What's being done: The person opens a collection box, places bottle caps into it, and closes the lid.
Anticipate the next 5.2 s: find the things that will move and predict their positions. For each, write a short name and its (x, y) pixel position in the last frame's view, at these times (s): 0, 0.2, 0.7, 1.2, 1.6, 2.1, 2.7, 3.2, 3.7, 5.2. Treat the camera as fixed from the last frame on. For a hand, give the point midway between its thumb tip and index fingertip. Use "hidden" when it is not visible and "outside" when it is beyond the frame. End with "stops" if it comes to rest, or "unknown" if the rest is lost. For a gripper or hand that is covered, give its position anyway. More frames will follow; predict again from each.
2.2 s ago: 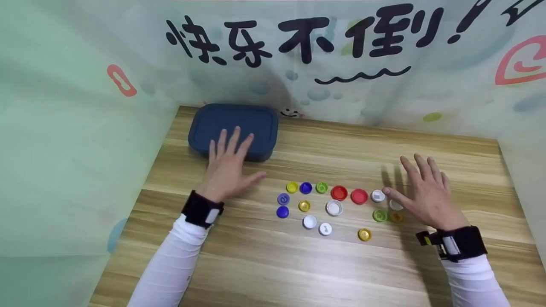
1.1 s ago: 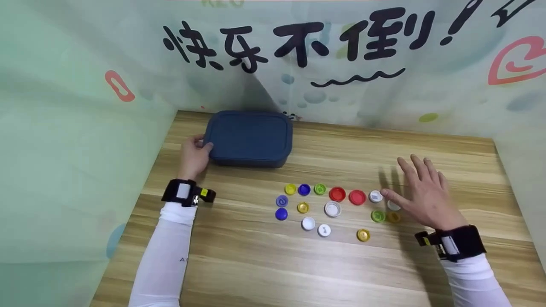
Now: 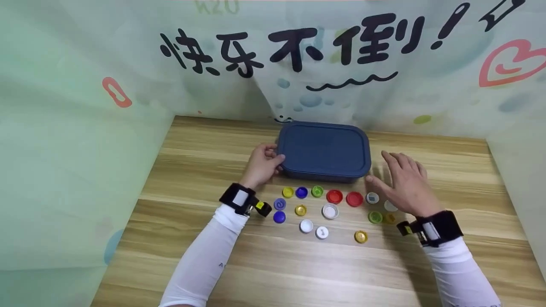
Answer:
dark blue box lid: (324, 149) (328, 151) (329, 151) (328, 150) (329, 148) (330, 142) (376, 138) (427, 149) (430, 162) (427, 169)
left hand: (279, 145) (283, 147) (284, 146) (283, 146) (283, 146) (281, 140) (295, 137) (273, 148) (258, 159) (275, 182)
right hand: (374, 159) (374, 151) (370, 151) (370, 148) (371, 146) (374, 141) (423, 142) (474, 156) (475, 166) (432, 158)

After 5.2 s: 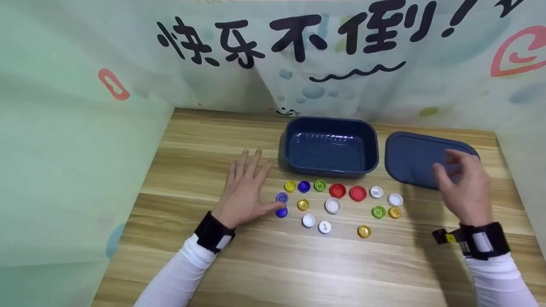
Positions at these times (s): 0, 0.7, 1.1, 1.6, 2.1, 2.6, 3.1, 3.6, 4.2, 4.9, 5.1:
small white bottle cap: (309, 220) (309, 220) (309, 221) (315, 196) (329, 152) (320, 148) (326, 153) stops
wide white bottle cap: (333, 206) (333, 206) (333, 206) (333, 206) (333, 206) (333, 206) (333, 206) (333, 205) (334, 204) (341, 172) (343, 163)
left hand: (277, 176) (301, 213) (303, 213) (310, 190) (322, 147) (323, 139) (324, 165) (325, 195) (327, 200) (335, 167) (336, 157)
right hand: (439, 152) (318, 206) (307, 216) (314, 191) (327, 148) (332, 140) (332, 164) (340, 200) (338, 202) (343, 168) (344, 160)

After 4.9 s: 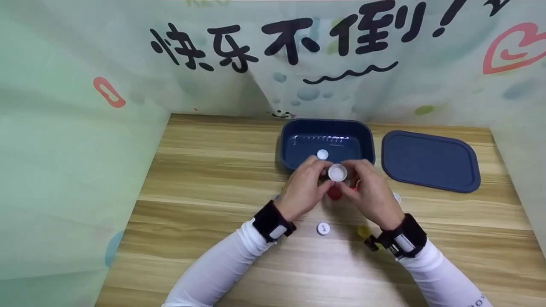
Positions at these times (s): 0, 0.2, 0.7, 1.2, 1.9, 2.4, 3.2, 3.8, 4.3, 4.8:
wide white bottle cap: (338, 173) (339, 164) (340, 148) (335, 149) stops
red bottle cap: (335, 193) (335, 193) (335, 193) (335, 193) (336, 191) (335, 199) (328, 171) (308, 149) (306, 145) (306, 145)
left hand: (331, 168) (332, 159) (333, 146) (330, 150) (335, 186) (331, 191) (323, 164) (308, 148) (314, 164) (314, 184)
right hand: (339, 169) (340, 161) (343, 148) (342, 155) (334, 185) (333, 191) (330, 167) (325, 149) (323, 167) (321, 182)

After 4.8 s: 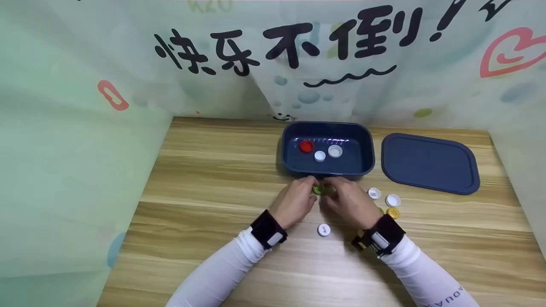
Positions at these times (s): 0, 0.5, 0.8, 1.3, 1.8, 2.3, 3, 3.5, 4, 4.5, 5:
green bottle cap: (318, 189) (324, 195) (325, 200) (327, 192) (324, 174) (313, 155) (305, 163) stops
dark blue bottle cap: (302, 190) (302, 190) (302, 190) (302, 190) (302, 190) (302, 190) (302, 190) (302, 190) (304, 192) (307, 194) (315, 185)
left hand: (314, 186) (318, 188) (319, 189) (322, 186) (316, 169) (307, 151) (303, 163) (298, 181) (300, 185) (304, 185) (310, 175)
right hand: (322, 184) (324, 190) (325, 195) (327, 189) (323, 171) (317, 152) (312, 165) (309, 186) (308, 187) (309, 188) (317, 181)

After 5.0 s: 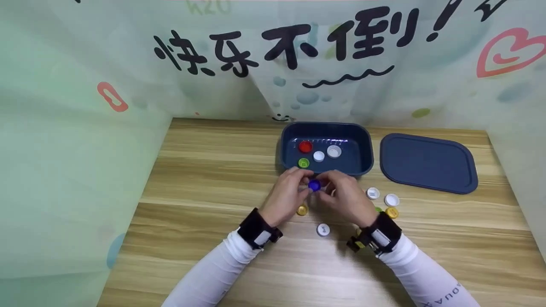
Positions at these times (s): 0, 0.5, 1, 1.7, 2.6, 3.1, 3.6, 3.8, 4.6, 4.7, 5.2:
dark blue bottle cap: (314, 185) (330, 169) (345, 157) (337, 162) stops
light red bottle cap: (355, 195) (355, 195) (355, 195) (355, 195) (347, 202) (341, 202) (342, 194) (344, 186) (355, 160) (355, 157) (355, 164)
left hand: (310, 176) (324, 162) (339, 152) (335, 168) (339, 191) (336, 191) (336, 187) (338, 180) (346, 155) (347, 154) (342, 157)
right hand: (316, 181) (331, 165) (349, 152) (356, 171) (349, 195) (342, 199) (343, 190) (347, 184) (361, 158) (363, 157) (361, 165)

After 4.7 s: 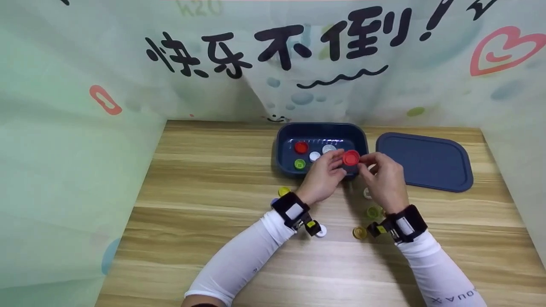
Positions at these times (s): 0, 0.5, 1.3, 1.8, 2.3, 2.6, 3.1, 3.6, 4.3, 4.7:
white bottle cap with dark mark: (322, 231) (322, 231) (322, 231) (319, 231) (321, 228) (320, 213) (313, 180) (304, 152) (290, 148) (290, 148)
left hand: (343, 155) (338, 157) (316, 205) (316, 225) (315, 219) (313, 206) (306, 177) (301, 148) (292, 148) (297, 179)
right hand: (358, 157) (356, 165) (328, 211) (318, 228) (318, 224) (318, 210) (312, 176) (304, 147) (307, 151) (305, 182)

